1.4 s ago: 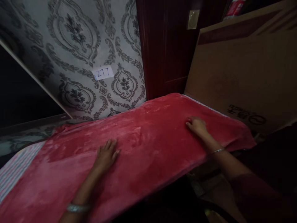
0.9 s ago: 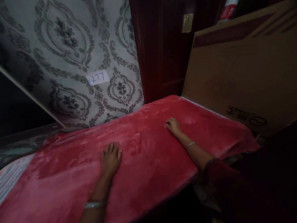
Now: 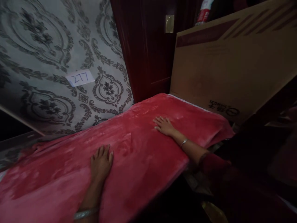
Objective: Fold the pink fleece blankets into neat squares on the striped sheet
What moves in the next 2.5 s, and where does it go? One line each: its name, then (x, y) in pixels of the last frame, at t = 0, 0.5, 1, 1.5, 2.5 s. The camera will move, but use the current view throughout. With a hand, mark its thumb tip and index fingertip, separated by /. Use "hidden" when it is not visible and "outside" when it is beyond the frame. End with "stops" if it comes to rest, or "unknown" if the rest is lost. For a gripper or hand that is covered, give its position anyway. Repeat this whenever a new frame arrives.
right hand: (156, 127)/(154, 121) (181, 132)/(178, 124) (179, 141)/(176, 133) (161, 162)/(155, 149) (161, 193)/(149, 176)

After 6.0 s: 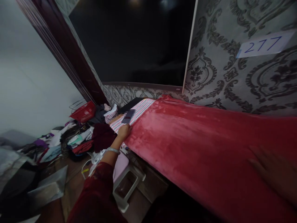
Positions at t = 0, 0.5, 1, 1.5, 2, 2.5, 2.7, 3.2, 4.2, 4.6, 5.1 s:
pink fleece blanket: (237, 152) (257, 163) (237, 145) stops
left hand: (131, 127)/(130, 129) (129, 128)/(126, 129) (177, 140)/(178, 130) (196, 148)/(196, 139) (205, 136)/(205, 125) (165, 111)/(164, 107) (157, 108)/(155, 105) (203, 125)/(204, 117) (167, 102)/(165, 101) (211, 145)/(223, 137) (183, 103)/(180, 100)

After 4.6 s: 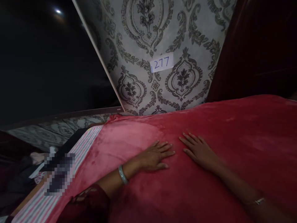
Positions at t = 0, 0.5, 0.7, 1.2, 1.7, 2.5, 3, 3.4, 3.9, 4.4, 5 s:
left hand: (169, 168)/(175, 151) (134, 123)/(131, 120) unknown
right hand: (182, 149)/(178, 138) (182, 149)/(178, 138) (182, 149)/(178, 138) (184, 146)/(180, 135) (175, 146)/(169, 137) (263, 125)/(263, 120) outside (242, 152)/(237, 139) outside outside (268, 141)/(263, 127)

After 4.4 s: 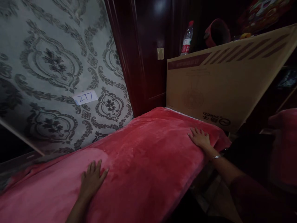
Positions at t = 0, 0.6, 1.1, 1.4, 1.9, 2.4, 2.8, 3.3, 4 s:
pink fleece blanket: (121, 171) (121, 171) (131, 142) (131, 139) (135, 130) (128, 156) outside stops
left hand: (104, 169)/(100, 161) (141, 142)/(136, 135) (146, 141)/(142, 135) stops
right hand: (188, 133)/(191, 129) (161, 135)/(159, 128) (166, 109)/(165, 107) (163, 108)/(164, 107) (164, 105)/(163, 105) unknown

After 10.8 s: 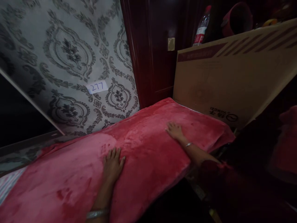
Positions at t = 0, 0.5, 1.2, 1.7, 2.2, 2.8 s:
left hand: (122, 157)/(120, 149) (122, 158)/(119, 149) (124, 159)/(120, 151) (133, 152)/(130, 144) (91, 158)/(80, 161) (85, 169)/(72, 175)
right hand: (165, 129)/(166, 125) (165, 133)/(165, 127) (138, 137)/(139, 131) (134, 144)/(131, 139) (134, 145)/(132, 139) (129, 151)/(126, 145)

